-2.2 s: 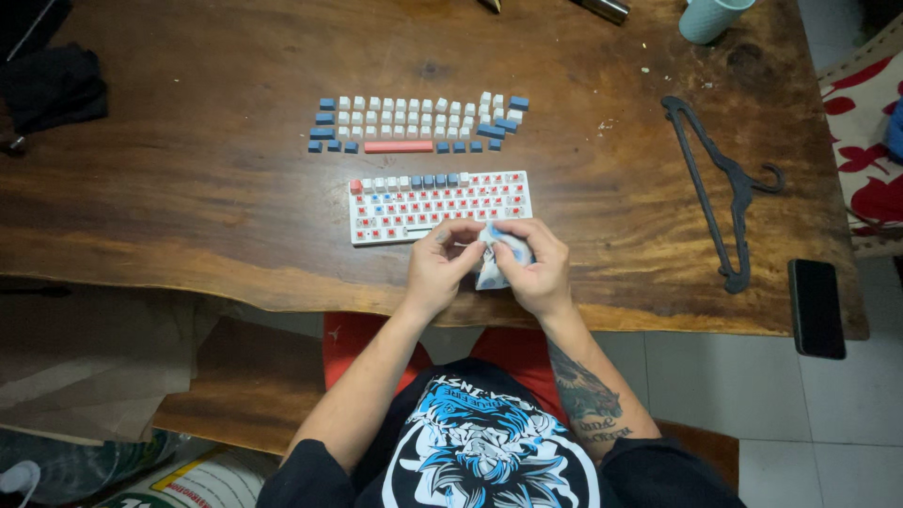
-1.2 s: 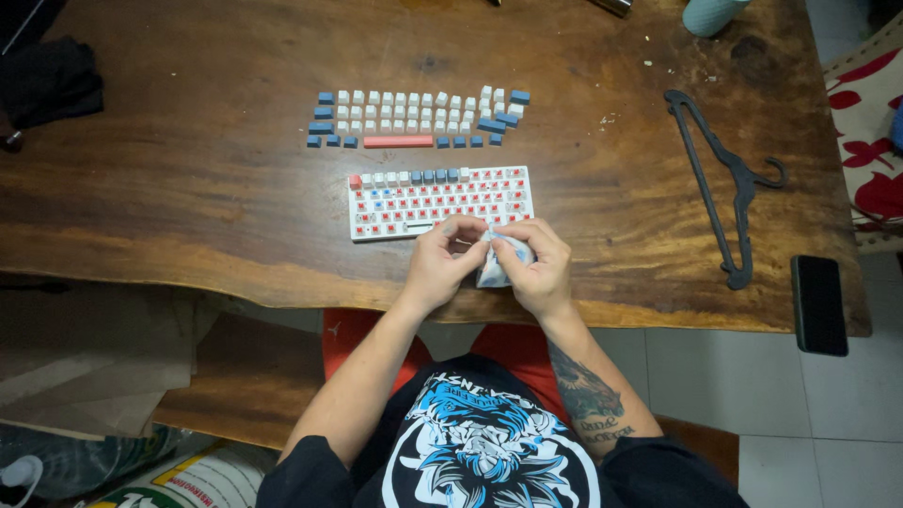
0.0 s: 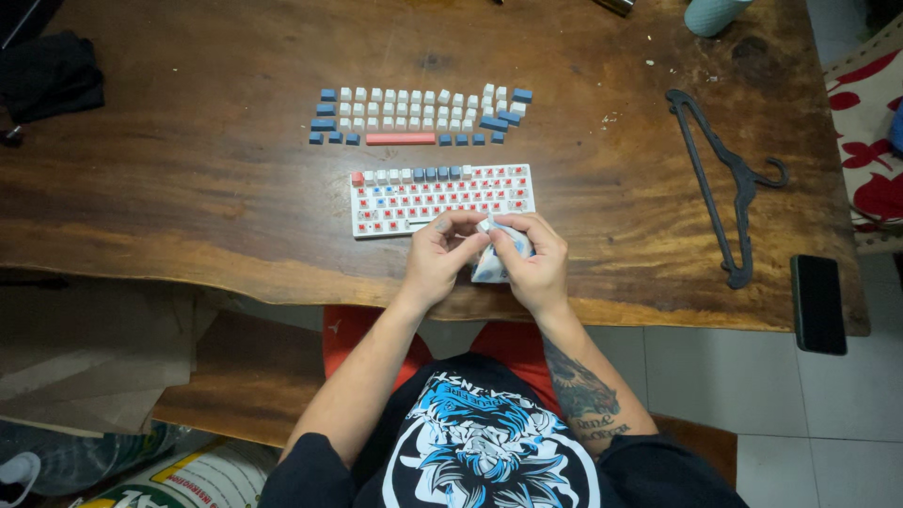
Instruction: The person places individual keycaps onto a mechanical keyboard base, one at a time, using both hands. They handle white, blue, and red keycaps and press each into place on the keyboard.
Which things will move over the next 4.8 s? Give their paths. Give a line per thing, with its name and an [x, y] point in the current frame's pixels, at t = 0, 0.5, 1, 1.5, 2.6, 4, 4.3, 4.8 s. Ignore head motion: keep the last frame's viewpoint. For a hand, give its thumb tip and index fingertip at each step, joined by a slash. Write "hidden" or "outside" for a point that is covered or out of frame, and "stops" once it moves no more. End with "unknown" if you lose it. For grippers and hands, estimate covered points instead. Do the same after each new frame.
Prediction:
white and blue patterned wipe: [501, 254] [501, 254] [501, 253] [501, 255] [494, 259] [524, 279] stops
white keycap: [485, 226] [486, 221] [486, 221] [487, 223] [484, 227] [480, 170] stops
right hand: [497, 234]/[500, 220] [494, 233]/[497, 223] [496, 233]/[498, 221] [497, 235]/[499, 223] [493, 239]/[493, 225] [483, 178]/[489, 165] stops

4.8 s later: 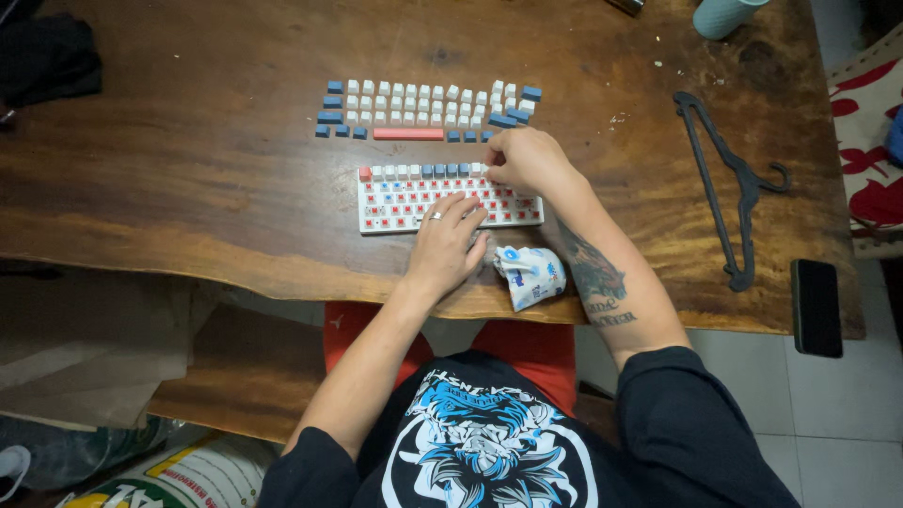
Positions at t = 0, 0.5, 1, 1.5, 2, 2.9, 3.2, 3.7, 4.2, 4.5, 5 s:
white and blue patterned wipe: [531, 275] [531, 275] [531, 275] [531, 275] [531, 275] [521, 269] [503, 265] [494, 263] [497, 260] [498, 261] [505, 264]
white keycap: [498, 86] [498, 86] [498, 86] [502, 87] [519, 76] [492, 241] [489, 230] [489, 234] [485, 231] [490, 231] [494, 234]
left hand: [483, 238]/[484, 213] [496, 203]/[496, 180] [494, 81]/[493, 78] [501, 86]/[496, 82] [519, 81]/[521, 67] [490, 250]/[491, 234] [484, 238]/[488, 216] [486, 244]/[491, 225] [482, 241]/[485, 220] [486, 241]/[489, 220] [482, 238]/[489, 228]
right hand: [492, 173]/[494, 163] [533, 182]/[532, 167] [515, 91]/[514, 77] [502, 89]/[507, 85] [522, 83]/[524, 68] [519, 260]/[520, 236] [505, 250]/[507, 234] [502, 247]/[502, 230] [503, 250]/[497, 233] [506, 250]/[502, 233] [502, 245]/[503, 229]

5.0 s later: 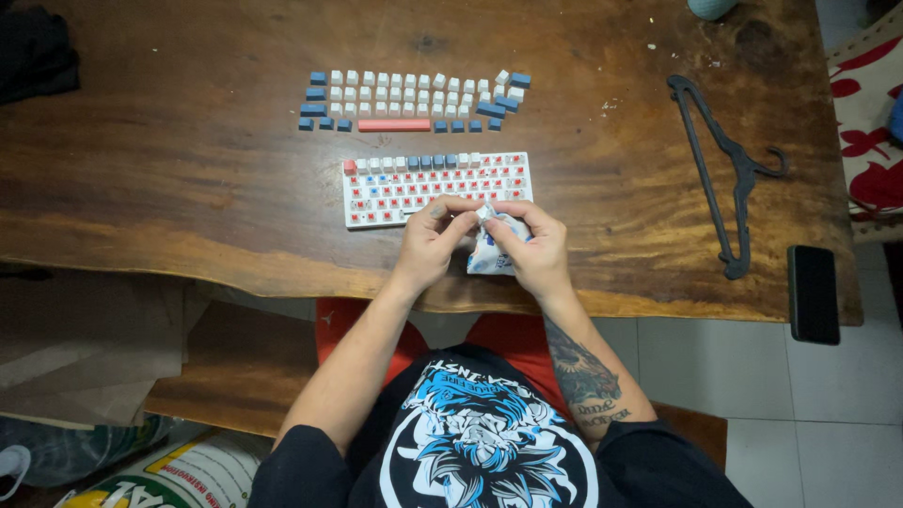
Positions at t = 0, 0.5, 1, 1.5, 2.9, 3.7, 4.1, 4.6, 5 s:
white and blue patterned wipe: [495, 244] [492, 247] [499, 245] [498, 242] [516, 266] stops
white keycap: [484, 213] [475, 222] [483, 215] [484, 214] [499, 160] stops
left hand: [472, 218]/[479, 208] [479, 230]/[480, 213] [473, 221]/[488, 203] [476, 221]/[482, 202] [482, 192]/[479, 169] [484, 202]/[480, 178] [482, 201]/[478, 180] [508, 127]/[504, 97] [504, 73]/[501, 75]
right hand: [493, 224]/[494, 208] [494, 233]/[488, 218] [495, 224]/[497, 206] [493, 223]/[495, 210] [502, 173]/[506, 159] [499, 164]/[496, 153] [498, 146]/[496, 133] [510, 84]/[513, 75] [512, 76]/[510, 79]

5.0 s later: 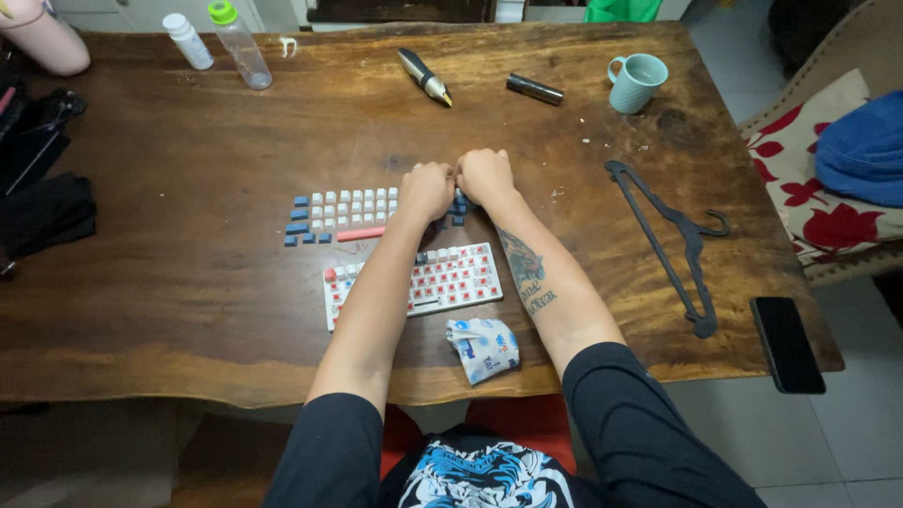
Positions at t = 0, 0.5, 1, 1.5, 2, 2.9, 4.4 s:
white and blue patterned wipe: [483, 349] [483, 349] [483, 349] [472, 324] [466, 316] [455, 325] [468, 333]
white keycap: [456, 175] [446, 178] [449, 271] [434, 295] [446, 299] [437, 306] [449, 317]
left hand: [453, 175]/[452, 175] [446, 174]/[441, 158] [452, 281]/[459, 257] [437, 303]/[440, 288] [448, 306]/[447, 290] [442, 304]/[441, 287] [449, 318]/[453, 306]
right hand: [463, 175]/[462, 177] [449, 182]/[450, 175] [461, 281]/[460, 271] [466, 321]/[460, 305] [463, 306]/[461, 293] [449, 310]/[447, 300] [454, 323]/[458, 308]

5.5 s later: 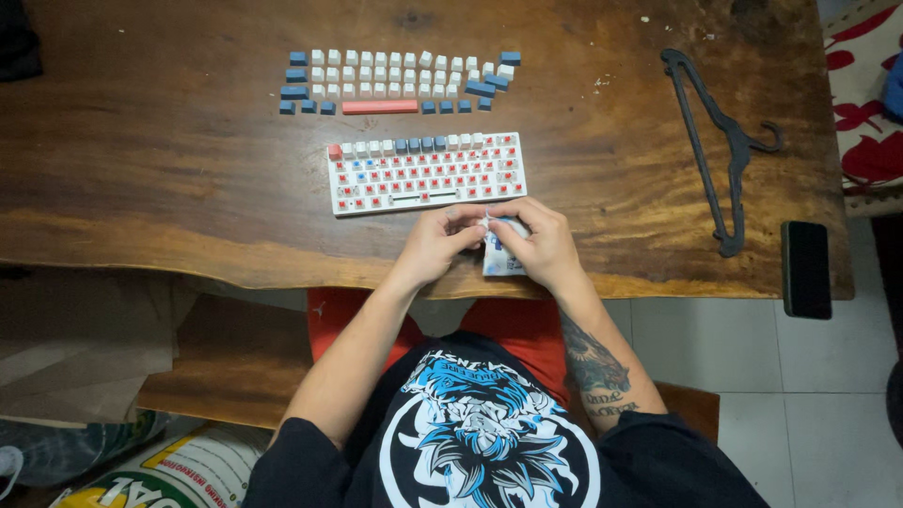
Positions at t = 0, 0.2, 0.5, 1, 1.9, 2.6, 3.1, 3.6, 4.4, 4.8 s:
white mechanical keyboard base: [426, 174] [426, 174] [426, 174] [426, 174] [426, 174] [426, 169] [427, 172] [441, 179] [472, 175] [496, 189]
white keycap: [484, 222] [486, 222] [489, 206] [521, 141] [501, 126] [492, 154] stops
left hand: [482, 231]/[491, 215] [484, 230]/[488, 215] [481, 216]/[482, 199] [485, 166]/[478, 126] [501, 166]/[492, 134] [387, 173]/[340, 136] [385, 171]/[328, 135] [392, 202]/[320, 160] [406, 194]/[350, 163] [503, 208]/[431, 188]
right hand: [497, 226]/[497, 212] [500, 221]/[501, 208] [497, 219]/[503, 201] [504, 147]/[509, 133] [500, 140]/[498, 132] [489, 176]/[507, 125] [483, 179]/[519, 118] [506, 190]/[535, 139] [542, 179]/[566, 132] [540, 175]/[550, 128]

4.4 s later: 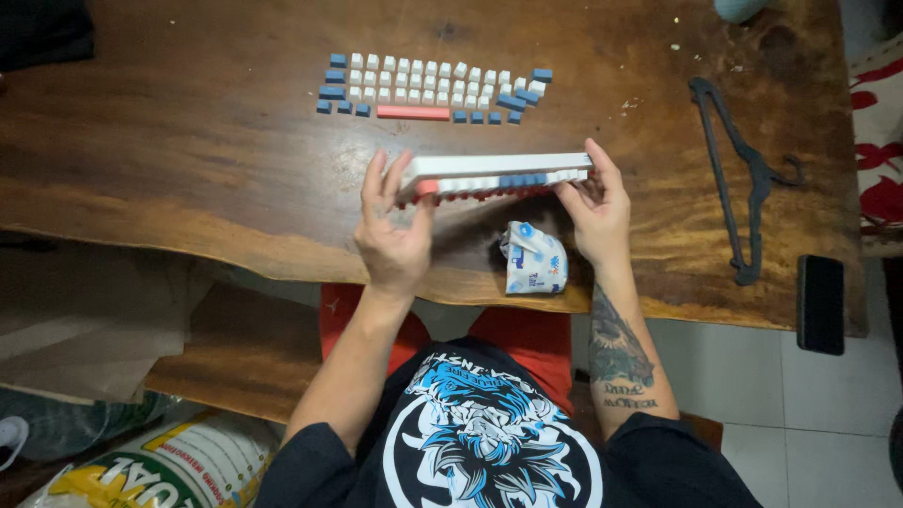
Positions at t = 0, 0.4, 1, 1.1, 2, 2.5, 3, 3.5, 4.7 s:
white mechanical keyboard base: [494, 176] [519, 188] [542, 199] [542, 200] [425, 157] [430, 159] [443, 170] stops
left hand: [428, 192]/[378, 157] [527, 205]/[466, 177] [561, 235]/[485, 247] [561, 236]/[485, 249] [345, 133]/[334, 132] [367, 152]/[332, 133] [387, 170]/[348, 143] [518, 174]/[511, 146] [545, 94]/[546, 69]
right hand: [560, 186]/[586, 141] [558, 181]/[570, 137] [559, 195]/[560, 133] [560, 203]/[561, 133] [524, 142]/[514, 112] [521, 149]/[524, 117] [536, 161]/[535, 136] [532, 164]/[519, 143] [556, 95]/[560, 78]

